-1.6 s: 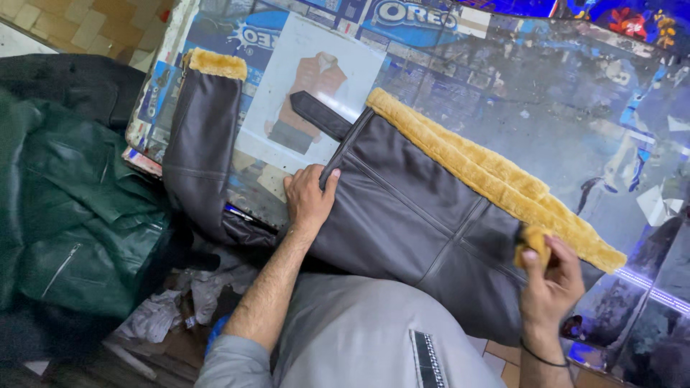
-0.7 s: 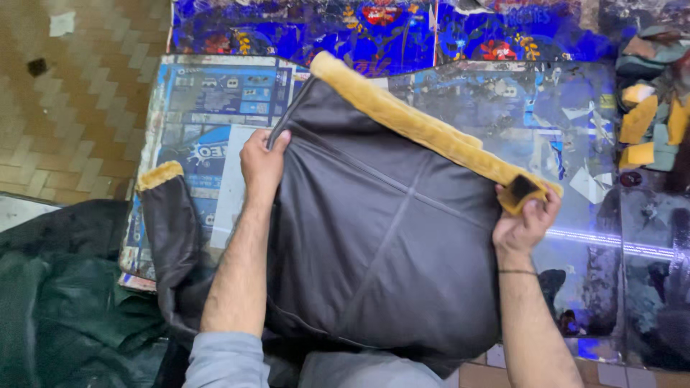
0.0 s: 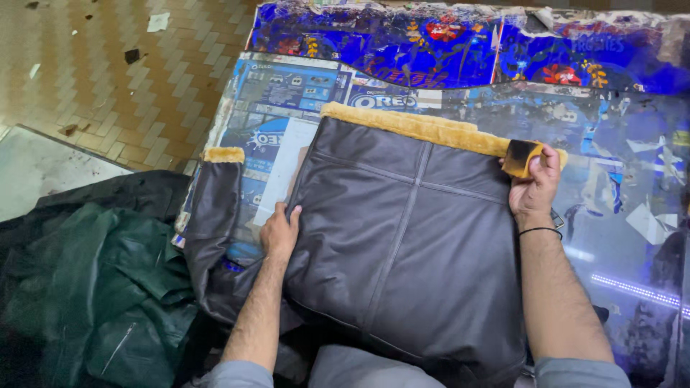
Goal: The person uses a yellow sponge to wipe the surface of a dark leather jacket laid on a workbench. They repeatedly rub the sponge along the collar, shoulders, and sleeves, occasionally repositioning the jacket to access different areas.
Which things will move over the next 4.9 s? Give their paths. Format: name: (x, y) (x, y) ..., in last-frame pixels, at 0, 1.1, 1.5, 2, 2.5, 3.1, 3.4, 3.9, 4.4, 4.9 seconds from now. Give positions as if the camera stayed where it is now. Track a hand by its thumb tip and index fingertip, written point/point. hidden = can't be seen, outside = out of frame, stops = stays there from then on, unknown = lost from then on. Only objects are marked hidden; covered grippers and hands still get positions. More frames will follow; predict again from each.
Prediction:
dark leather jacket with yellow fur trim: (386, 269) (408, 274) (408, 274) (408, 274) (408, 274) (407, 281) (389, 276) (411, 225) (402, 235) (416, 231)
yellow sponge with dark stained face: (522, 158) (420, 196) (423, 182) (398, 180) (466, 171) (563, 279) (560, 313) (461, 374) outside (547, 271)
left hand: (299, 207)/(283, 205) (404, 237)/(403, 212) (405, 237)/(403, 210) (402, 237)/(403, 209) (385, 232)/(386, 212) (323, 188)/(313, 185) (331, 157)/(323, 153) (467, 103)/(472, 83) (287, 197)/(280, 179) (318, 154)/(302, 135)
right hand: (536, 157)/(541, 145) (432, 206)/(426, 191) (426, 189)/(415, 183) (414, 188)/(399, 175) (464, 184)/(463, 167) (561, 284)/(570, 274) (557, 321)/(566, 308) (458, 386)/(474, 372) outside/(511, 385) (536, 275)/(555, 270)

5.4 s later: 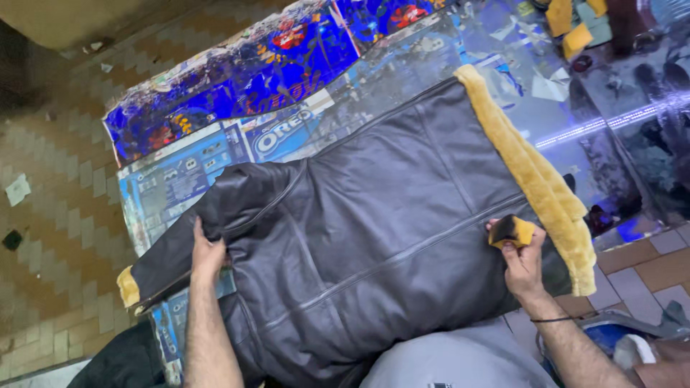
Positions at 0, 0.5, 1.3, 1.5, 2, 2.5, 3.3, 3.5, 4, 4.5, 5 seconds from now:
dark leather jacket with yellow fur trim: (367, 242) (360, 232) (347, 238) (347, 238) (347, 238) (347, 238) (347, 238) (347, 238) (363, 229) (389, 215) (371, 243)
yellow sponge with dark stained face: (511, 232) (508, 222) (686, 108) outside (665, 70) (666, 82) (665, 122) (676, 132) (493, 189) (498, 173) (495, 187)
left hand: (220, 231)/(201, 220) (157, 142)/(110, 120) (370, 166)/(349, 147) (359, 161)/(341, 148) (358, 154)/(340, 140) (351, 169)/(337, 157) (346, 175)/(331, 159) (348, 175)/(332, 158) (330, 169)/(326, 156) (329, 180)/(322, 163) (327, 180)/(310, 175)
right hand: (507, 240)/(515, 226) (508, 229)/(508, 212) (683, 111)/outside outside (661, 86)/(664, 74) (655, 89)/(660, 76) (666, 131)/(664, 122) (672, 137)/(679, 124) (493, 195)/(499, 174) (500, 177)/(505, 160) (500, 191)/(505, 171)

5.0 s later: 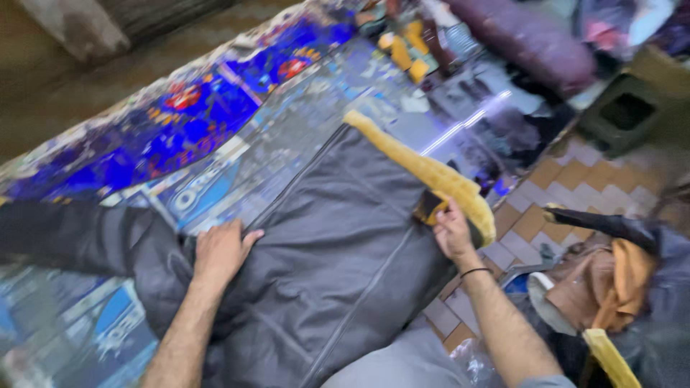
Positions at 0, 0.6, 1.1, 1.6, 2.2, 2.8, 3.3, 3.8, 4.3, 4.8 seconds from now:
yellow sponge with dark stained face: (431, 209) (427, 219) (366, 229) (311, 180) (286, 177) (309, 199) (285, 184) (275, 220) (288, 165) (293, 194)
left hand: (261, 234)/(237, 232) (294, 253)/(284, 221) (296, 245)/(286, 216) (291, 250)/(260, 213) (291, 248)/(258, 210) (291, 248)/(258, 210) (289, 246)/(258, 210) (262, 269)/(241, 233) (266, 268)/(237, 230) (273, 264)/(242, 226)
right hand: (437, 213)/(436, 193) (436, 224)/(431, 207) (366, 234)/(374, 210) (306, 200)/(301, 192) (296, 180)/(295, 173) (313, 209)/(309, 200) (299, 187)/(288, 176) (291, 206)/(280, 199) (285, 183)/(274, 172) (306, 189)/(292, 180)

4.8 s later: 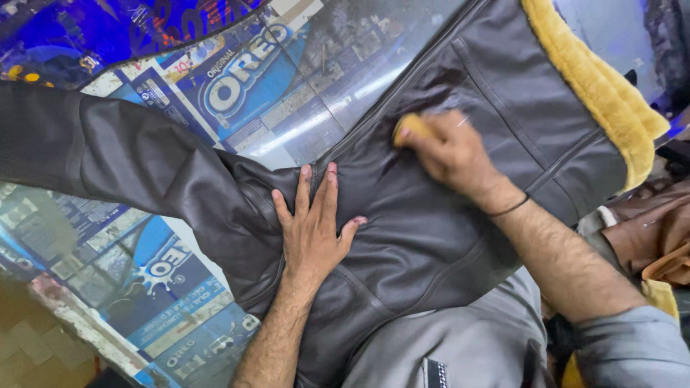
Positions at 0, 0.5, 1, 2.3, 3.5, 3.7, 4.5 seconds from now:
dark leather jacket with yellow fur trim: (415, 224) (415, 224) (422, 237) (404, 207) stops
yellow sponge with dark stained face: (412, 130) (431, 58) (402, 120) (384, 100) (362, 116) (422, 101) (348, 144)
left hand: (364, 220)/(331, 169) (367, 221)/(335, 171) (353, 209)/(342, 174) (315, 169)/(307, 150) (308, 172)/(300, 155) (307, 174)/(300, 154) (333, 194)/(283, 149)
right hand: (430, 124)/(419, 110) (431, 83)/(420, 66) (414, 135)/(404, 119) (376, 119)/(368, 96) (358, 140)/(347, 123) (418, 115)/(415, 99) (357, 148)/(346, 135)

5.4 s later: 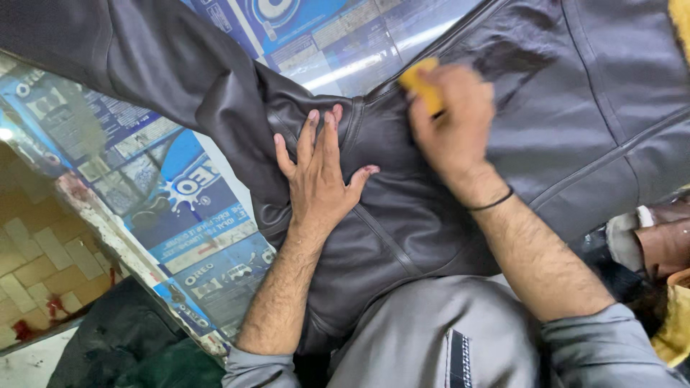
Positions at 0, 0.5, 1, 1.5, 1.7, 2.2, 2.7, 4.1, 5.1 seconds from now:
yellow sponge with dark stained face: (423, 84) (413, 106) (382, 129) (429, 97) (392, 112) (385, 115) (380, 96) (358, 158) (364, 169)
left hand: (373, 171)/(326, 115) (340, 149)/(335, 107) (337, 147)/(321, 105) (346, 152)/(340, 123) (364, 166)/(332, 123) (369, 168)/(323, 119) (368, 173)/(322, 119) (369, 190)/(315, 127) (366, 194)/(319, 128)
right hand: (415, 100)/(415, 80) (417, 125)/(417, 106) (396, 134)/(387, 125) (418, 117)/(420, 98) (397, 128)/(391, 116) (403, 110)/(398, 100) (398, 102)/(390, 92) (383, 155)/(371, 146) (375, 167)/(368, 159)

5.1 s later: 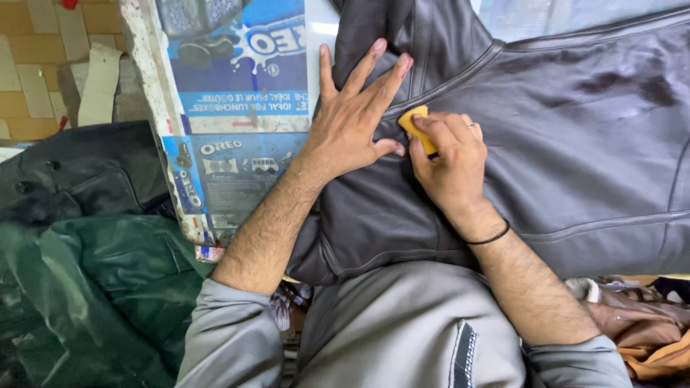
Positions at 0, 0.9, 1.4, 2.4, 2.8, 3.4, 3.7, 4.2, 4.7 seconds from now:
dark leather jacket with yellow fur trim: (517, 189) (517, 189) (517, 189) (517, 189) (517, 189) (517, 189) (517, 189) (517, 189) (528, 125)
yellow sponge with dark stained face: (418, 127) (484, 113) (446, 53) outside outside outside (676, 11) outside (657, 83)
left hand: (401, 155)/(405, 60) (387, 170)/(397, 84) (380, 141)/(352, 62) (376, 152)/(338, 75) (401, 144)/(364, 73) (448, 147)/(413, 99) (438, 134)/(412, 88) (616, 9)/outside outside
right hand: (428, 131)/(431, 118) (473, 123)/(485, 110) (464, 65)/(447, 46) outside outside outside outside outside (676, 101)/(654, 82)

